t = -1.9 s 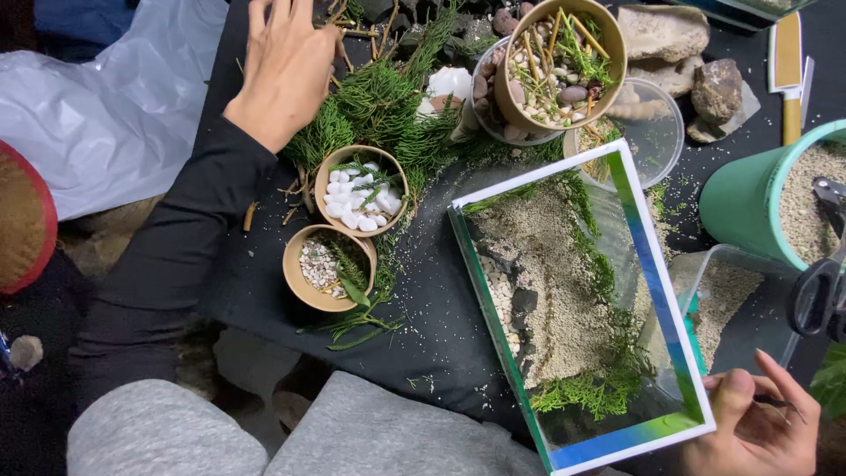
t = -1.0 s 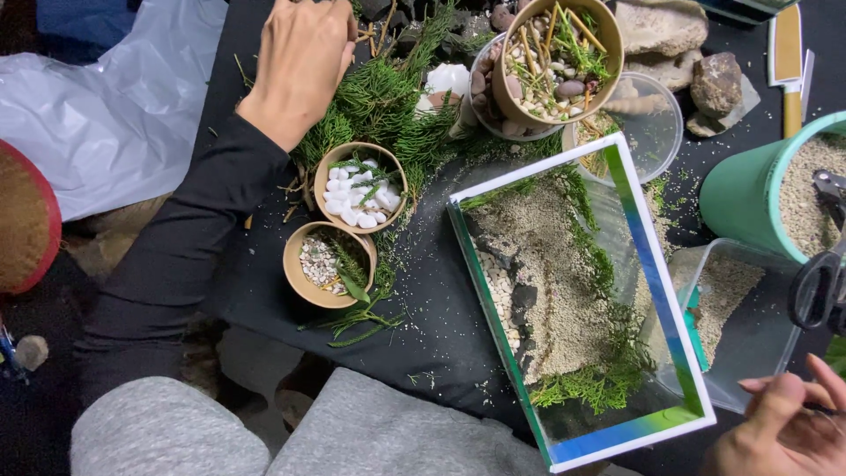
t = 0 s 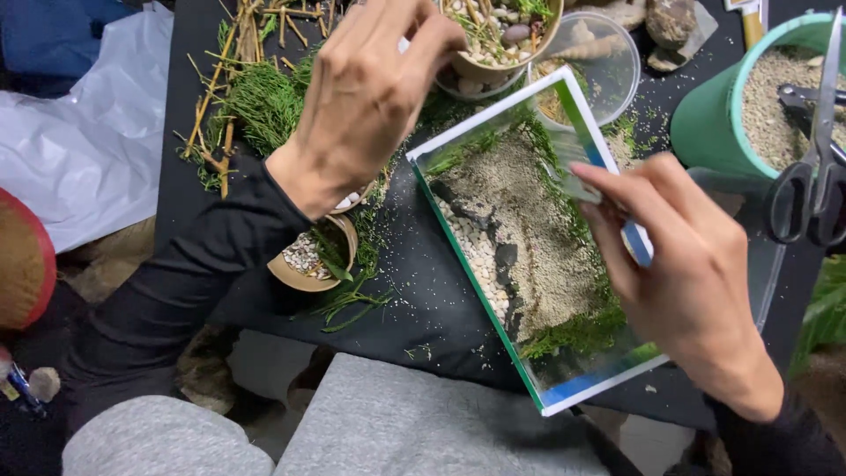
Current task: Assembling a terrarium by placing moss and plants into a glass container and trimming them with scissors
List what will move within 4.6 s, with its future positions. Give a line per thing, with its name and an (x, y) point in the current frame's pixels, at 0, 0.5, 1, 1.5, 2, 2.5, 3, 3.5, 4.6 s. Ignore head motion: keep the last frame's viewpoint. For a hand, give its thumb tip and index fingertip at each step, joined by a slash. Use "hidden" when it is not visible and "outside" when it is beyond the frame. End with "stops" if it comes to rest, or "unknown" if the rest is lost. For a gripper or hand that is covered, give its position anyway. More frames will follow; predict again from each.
metal tweezers: (591, 194) (584, 163) (565, 150) (537, 166) (515, 178) (580, 193) (580, 216) (557, 193) (539, 190)
short brown twig: hidden hidden (507, 127) (506, 140) (505, 153) (503, 165) (491, 179) hidden (488, 176)
left hand: (447, 39)/(446, 37) (497, 106)/(501, 106) (499, 122)/(518, 98) (472, 142)/(463, 118) (459, 146)/(447, 129) (488, 161)/(471, 151) (473, 146)/(463, 158) (473, 155)/(451, 174) (471, 145)/(466, 161)
right hand: (586, 206)/(581, 162) (564, 164)/(562, 137) (552, 149)/(545, 129) (518, 190)/(516, 190) (520, 189)/(511, 167) (560, 196)/(556, 173) (581, 227)/(567, 202) (545, 209)/(535, 183) (545, 196)/(533, 177)

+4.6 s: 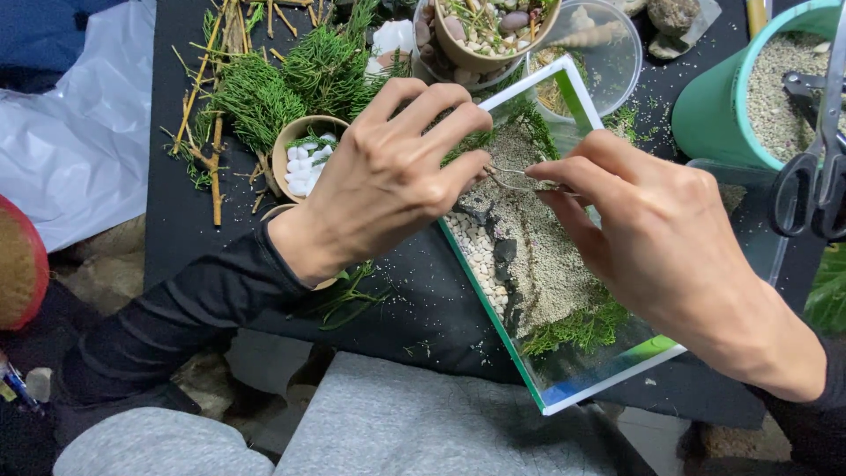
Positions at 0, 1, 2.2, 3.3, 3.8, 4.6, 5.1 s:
metal tweezers: (542, 182) (535, 184) hidden hidden (547, 160) hidden hidden
short brown twig: (489, 169) (483, 173) (457, 147) (454, 152) (467, 167) hidden hidden
left hand: (472, 137)/(466, 153) (484, 170)/(461, 161) (461, 133)/(434, 138) (471, 147)/(432, 141) (476, 158)/(443, 156) (473, 164)/(449, 113) (465, 167)/(439, 126)
right hand: (548, 189)/(535, 169) (546, 188)/(533, 173) (506, 182)/(501, 179) (546, 148)/(511, 138) (566, 164)/(534, 145) (530, 168)/(518, 169) (501, 177)/(508, 178)

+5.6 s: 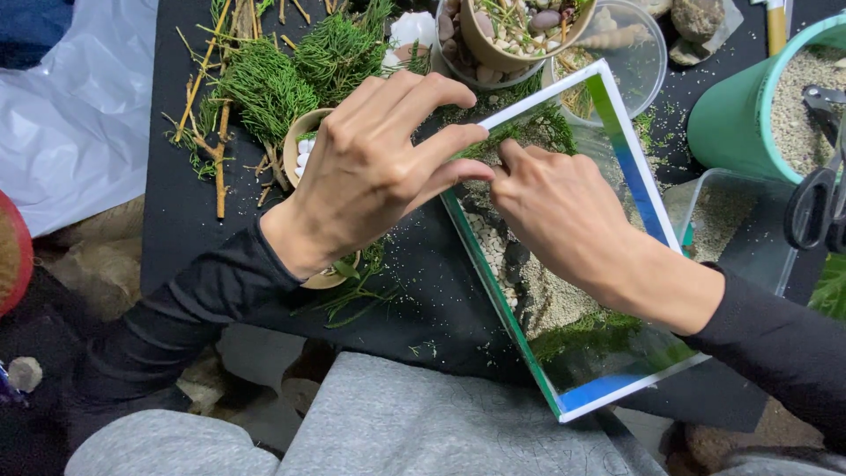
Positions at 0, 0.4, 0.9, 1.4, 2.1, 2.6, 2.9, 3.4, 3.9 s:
right hand: (512, 185)/(524, 187) (508, 190)/(519, 192) (513, 187)/(518, 193) (502, 185)/(512, 191) (505, 186)/(516, 189) (499, 189)/(512, 192) (496, 189)/(510, 196) (491, 193)/(507, 198) (509, 186)/(508, 192)

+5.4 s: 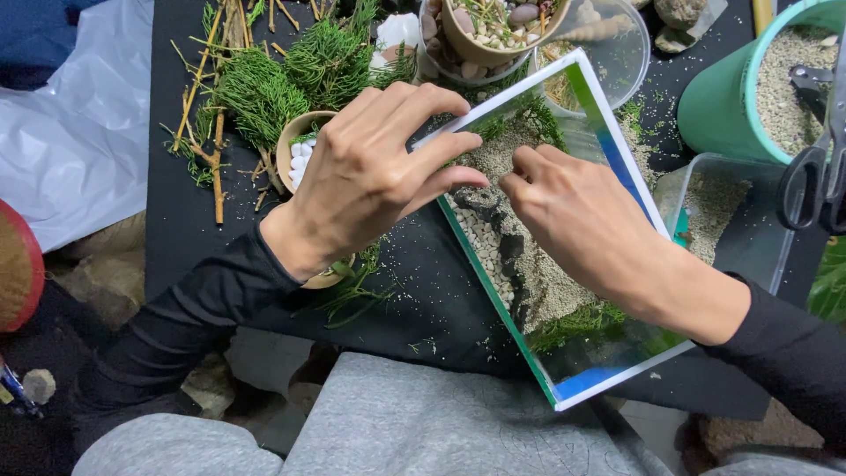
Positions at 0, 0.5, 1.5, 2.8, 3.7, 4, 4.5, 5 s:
metal tweezers: hidden hidden hidden hidden (518, 208) (516, 208) (573, 226) (749, 287)
left hand: (491, 177)/(468, 139) (490, 177)/(466, 136) (488, 175)/(466, 134) (488, 177)/(467, 137) (490, 177)/(466, 139) (491, 177)/(466, 139) (495, 182)/(473, 142) (512, 174)/(493, 144)
right hand: (537, 193)/(525, 186) (528, 192)/(526, 189) (539, 180)/(533, 172) (526, 207)/(533, 216) (530, 212)/(544, 224) (526, 214)/(544, 228) (610, 255)/(586, 224) (733, 292)/(743, 253)

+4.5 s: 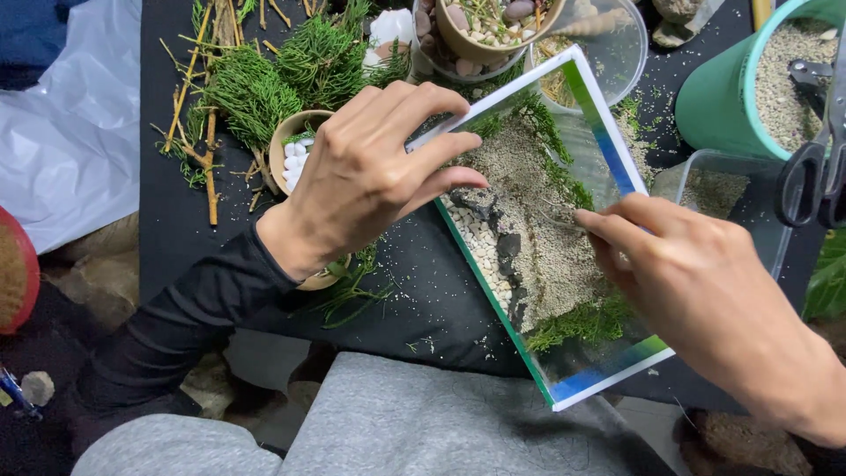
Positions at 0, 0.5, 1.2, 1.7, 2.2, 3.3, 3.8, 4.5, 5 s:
glass terrarium tank with white rim: (550, 230) (550, 230) (550, 230) (557, 222) (553, 223) (545, 211) (542, 202) stops
metal tweezers: (571, 222) (748, 282) (747, 375) (679, 372) (697, 372) (746, 186) (777, 215) (653, 262) (650, 252)
left hand: (491, 179)/(469, 138) (508, 171)/(488, 141) (520, 155)/(500, 107) (565, 104)/(583, 34) unknown
right hand: (608, 252)/(584, 220) (732, 287)/(742, 248) (707, 363)/(712, 341) (624, 380)/(658, 336) (618, 347)/(672, 344) (679, 226)/(725, 182) (737, 224)/(764, 204) (617, 252)/(637, 231) (605, 240)/(625, 219)

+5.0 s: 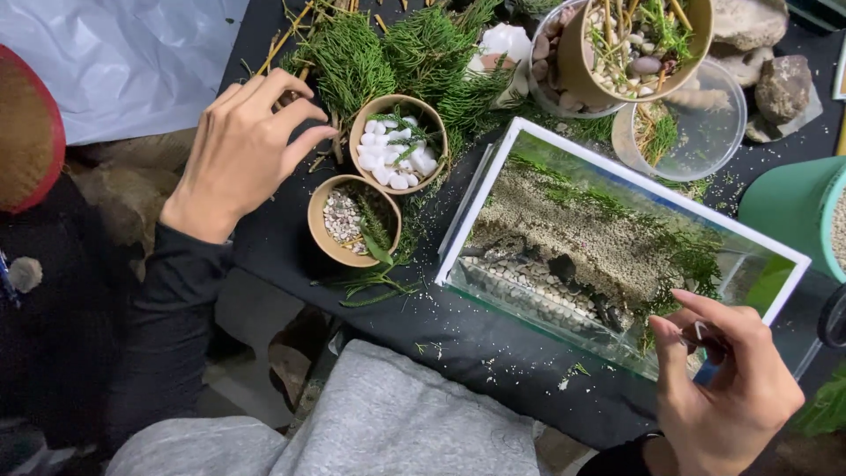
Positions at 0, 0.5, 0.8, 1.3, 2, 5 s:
green conifer sprig: (346, 59) (346, 59) (347, 61) (335, 33) outside (338, 36)
left hand: (330, 131)/(312, 117) (295, 83)/(292, 62) (300, 73)/(306, 32) (282, 6)/(271, 7) (324, 3)/(308, 7) (456, 84)/(442, 73)

